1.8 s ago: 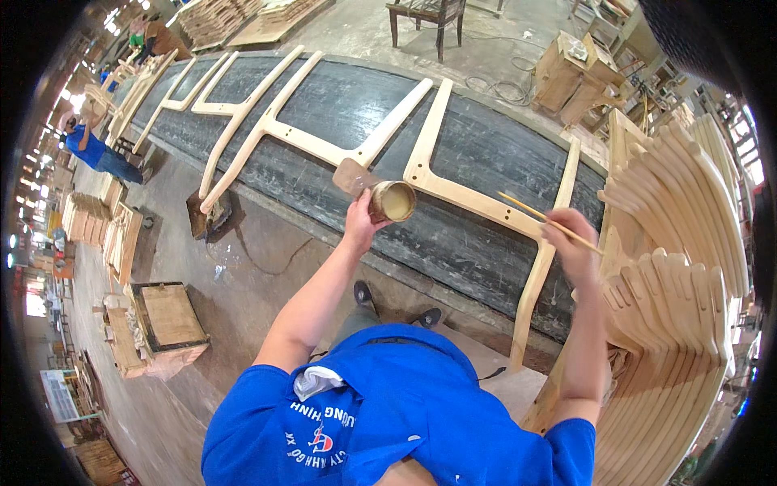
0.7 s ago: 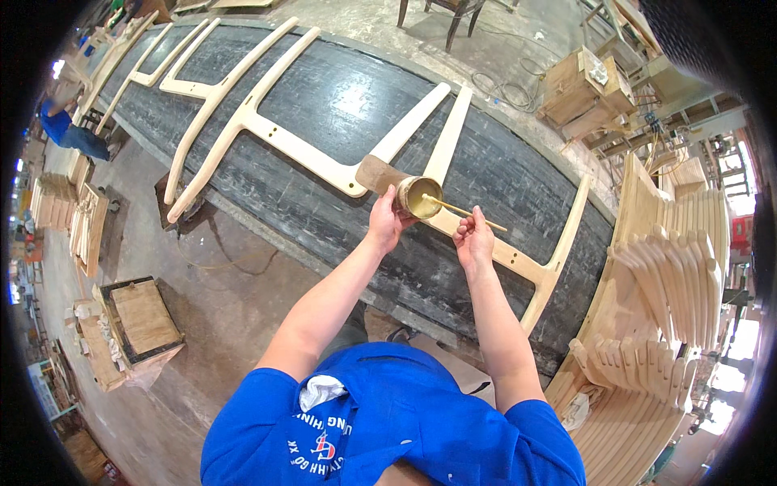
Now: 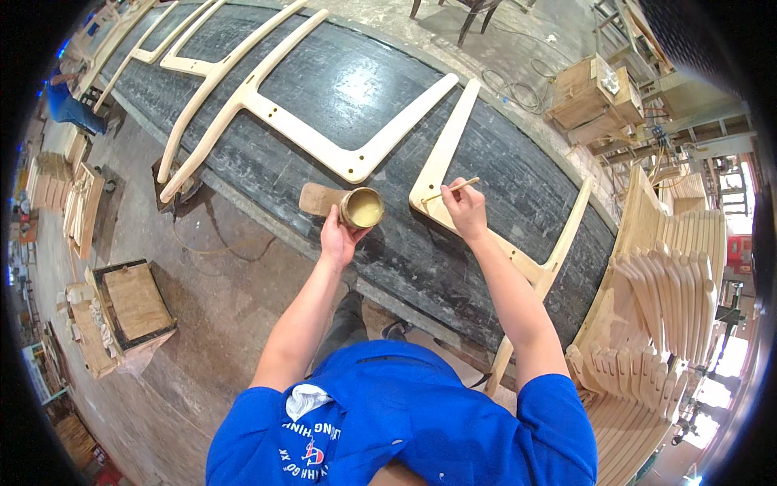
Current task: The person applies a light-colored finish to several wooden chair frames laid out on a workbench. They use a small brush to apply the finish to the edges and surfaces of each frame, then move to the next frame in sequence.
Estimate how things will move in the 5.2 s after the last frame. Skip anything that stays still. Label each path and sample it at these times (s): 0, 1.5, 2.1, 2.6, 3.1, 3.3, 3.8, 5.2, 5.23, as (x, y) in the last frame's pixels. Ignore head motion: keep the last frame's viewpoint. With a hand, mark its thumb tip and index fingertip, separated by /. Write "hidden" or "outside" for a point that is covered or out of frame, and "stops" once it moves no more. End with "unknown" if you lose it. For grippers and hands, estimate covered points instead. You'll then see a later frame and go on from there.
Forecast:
glue cup with wooden paddle base: (358, 208) (396, 198) (479, 227) (463, 234) (432, 237) (436, 238) (444, 243) (536, 256) (533, 255)
thin wooden applicator brush: (450, 190) (482, 191) (534, 257) (552, 256) (530, 245) (535, 241) (530, 253) (581, 279) (584, 278)
left hand: (333, 204)/(354, 197) (372, 188)/(386, 188) (460, 215)/(475, 216) (444, 224)/(458, 223) (411, 232)/(426, 228) (414, 232)/(429, 228) (425, 237)/(438, 232) (525, 245)/(532, 245) (521, 245)/(528, 245)
right hand: (443, 186)/(451, 193) (479, 185)/(477, 188) (540, 254)/(539, 253) (552, 250)/(548, 256) (526, 240)/(526, 247) (531, 237)/(531, 243) (528, 254)/(524, 255) (587, 274)/(581, 278) (589, 273)/(583, 277)

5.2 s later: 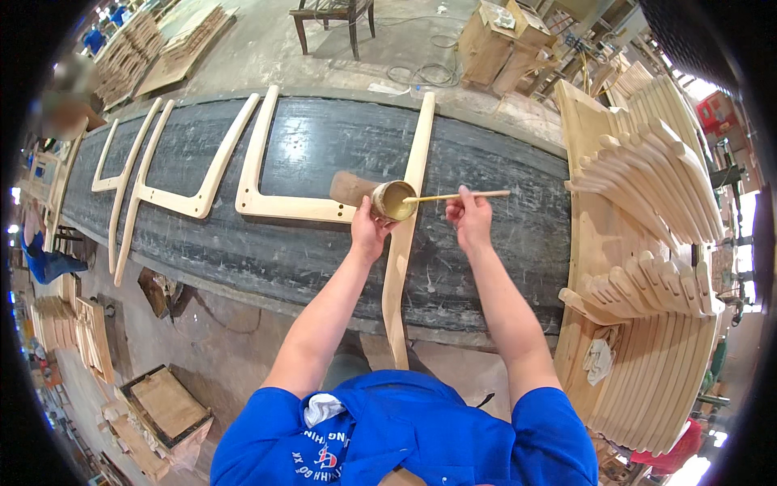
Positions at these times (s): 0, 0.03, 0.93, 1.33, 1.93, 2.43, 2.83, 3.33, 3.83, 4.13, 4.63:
glue cup with wooden paddle base: (391, 200) (387, 202) (336, 245) (326, 243) (374, 273) (346, 354) (369, 342) (316, 357) (386, 322) (448, 283) (439, 261)
thin wooden applicator brush: (458, 196) (460, 192) (423, 179) (431, 191) hidden hidden hidden (606, 252) (547, 270) (535, 277) (504, 249)
h-shaped wooden chair frame: hidden hidden hidden hidden hidden (721, 312) (730, 334) (546, 247) (486, 260) stops
left hand: (365, 196)/(382, 193) (360, 198)/(378, 194) (310, 247)/(327, 235) (298, 245)/(315, 235) (363, 272)/(374, 255) (339, 342)/(351, 329) (357, 331)/(370, 322) (295, 350)/(308, 339) (354, 320)/(373, 307) (421, 281)/(426, 270) (411, 263)/(411, 247)
right hand: (463, 186)/(459, 195) (462, 183)/(459, 192) (414, 183)/(421, 183) (428, 194)/(425, 193) unknown

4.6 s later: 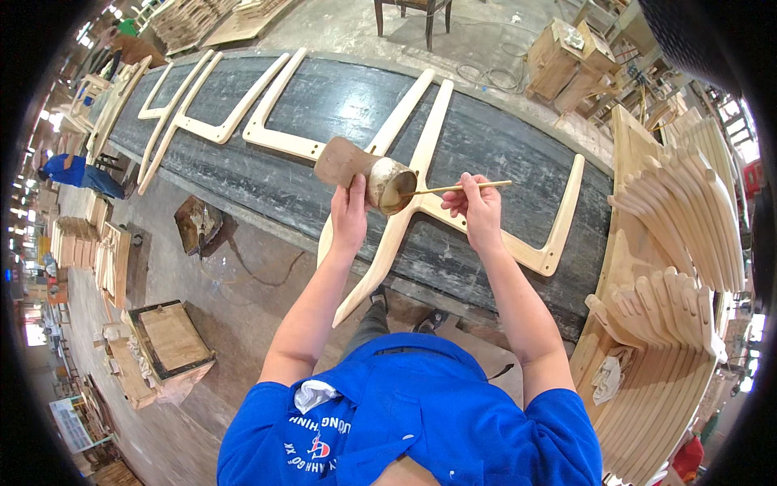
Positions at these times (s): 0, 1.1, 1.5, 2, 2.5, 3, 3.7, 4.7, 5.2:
glue cup with wooden paddle base: (387, 185) (371, 189) (355, 219) (351, 218) (367, 203) (416, 200) (404, 217) (393, 231) (457, 221)
thin wooden applicator brush: (455, 188) (448, 159) (423, 161) (419, 159) (424, 169) (476, 200) (496, 206) (476, 212) (520, 220)
left hand: (357, 177)/(366, 168) (346, 184)/(363, 180) (328, 216)/(345, 211) (325, 216)/(344, 212) (343, 199)/(355, 197) (388, 193)/(398, 187) (378, 216)/(395, 208) (369, 232)/(381, 223) (436, 216)/(439, 211)
right hand: (466, 176)/(459, 185) (447, 152)/(450, 160) (415, 161)/(424, 163) (414, 157)/(424, 158) (422, 171)/(424, 170) (491, 194)/(489, 197) (496, 197)/(499, 207) (476, 214)/(474, 212) (521, 215)/(519, 219)

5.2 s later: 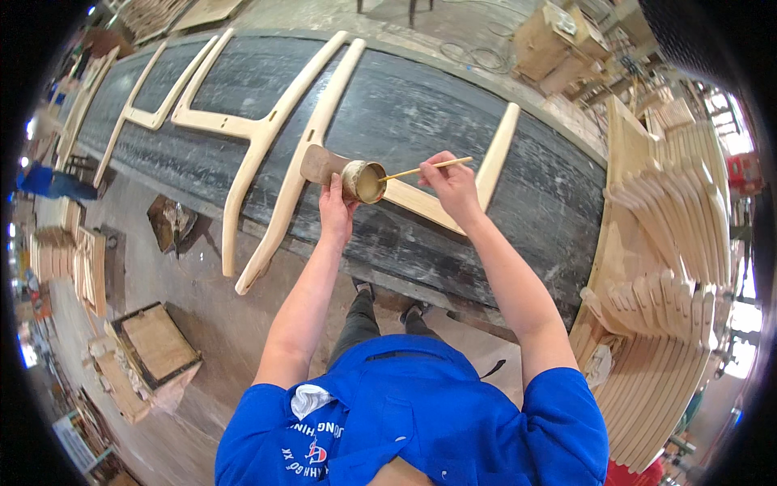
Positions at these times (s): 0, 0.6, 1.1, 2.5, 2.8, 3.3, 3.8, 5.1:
glue cup with wooden paddle base: (361, 180) (448, 199) hidden (384, 218) (398, 214) (401, 234) (367, 299) (468, 282)
thin wooden applicator brush: (425, 169) (505, 216) (509, 220) (513, 212) (567, 221) (667, 225) (727, 230) hidden
h-shaped wooden chair frame: hidden hidden hidden hidden hidden (720, 228) (743, 230) (524, 246)
left hand: (333, 175)/(342, 171) (419, 189)/(431, 185) unknown
right hand: (425, 163)/(426, 168) (518, 213)/(516, 213) (507, 215)/(510, 221) (513, 215)/(510, 214) (582, 211)/(577, 215) (735, 208)/(727, 206) (754, 239)/(750, 233) (632, 332)/(626, 329)

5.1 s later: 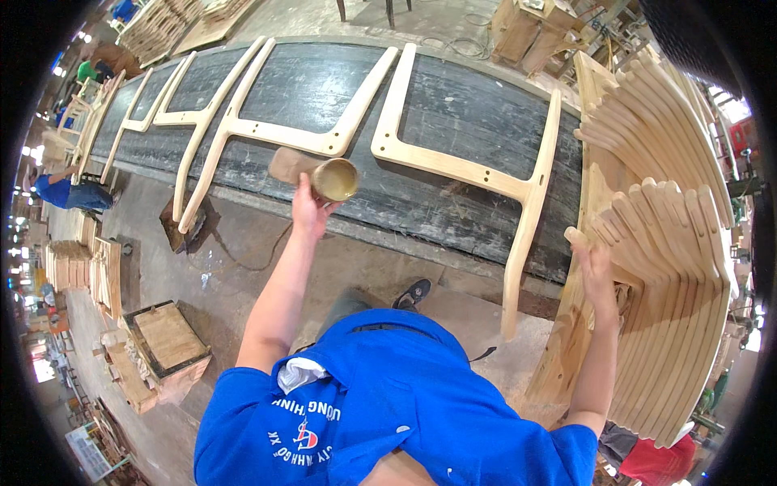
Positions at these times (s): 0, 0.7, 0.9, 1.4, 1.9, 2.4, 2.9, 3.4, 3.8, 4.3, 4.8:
glue cup with wooden paddle base: (331, 180) (361, 144) (356, 141) (380, 140) (332, 173) (327, 175) (325, 167) (355, 153) (418, 151) (461, 168) (419, 184)
thin wooden applicator brush: hidden (422, 138) (420, 135) (434, 136) (409, 124) (415, 111) (406, 125) (435, 128) (475, 146) (513, 178) (510, 169)
left hand: (305, 171)/(326, 168) (331, 133)/(345, 134) (326, 132)/(342, 131) (351, 132)/(370, 132) (305, 173)/(325, 166) (301, 174)/(322, 168) (298, 165)/(318, 159) (330, 147)/(343, 146) (388, 141)/(397, 140) (435, 158)/(451, 157) (393, 180)/(411, 176)
right hand: (584, 249)/(580, 251) (423, 126)/(418, 136) (431, 128)/(426, 131) (446, 125)/(445, 134) (403, 121)/(411, 124) (408, 109)/(415, 112) (405, 126)/(404, 124) (441, 120)/(439, 125) (473, 137)/(473, 145) (522, 175)/(520, 176) (507, 163)/(510, 170)

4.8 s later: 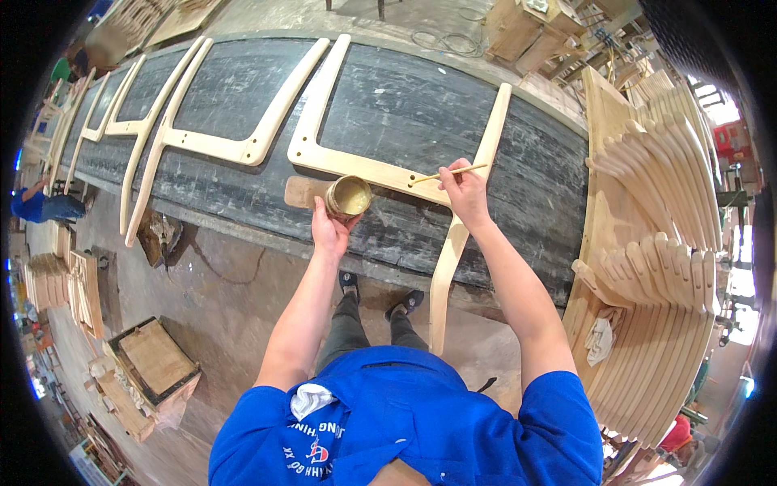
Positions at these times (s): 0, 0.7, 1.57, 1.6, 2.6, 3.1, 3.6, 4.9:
glue cup with wooden paddle base: (346, 196) (333, 211) (398, 187) (406, 187) (444, 180) (387, 213) (372, 222) (470, 297)
thin wooden applicator brush: (448, 174) (439, 162) (472, 180) (476, 180) (523, 185) (499, 178) (492, 175) hidden
left hand: (316, 196)/(338, 187) (301, 216)/(321, 203) (372, 179)/(376, 175) (379, 179)/(382, 174) (420, 172)/(435, 168) (357, 215)/(376, 204) (344, 224)/(362, 212) (462, 296)/(479, 276)
right hand: (443, 168)/(449, 175) (430, 161)/(438, 163) (468, 176)/(466, 179) (471, 177)/(469, 181) (531, 178)/(526, 185) (490, 176)/(493, 178) (485, 174)/(490, 177) unknown

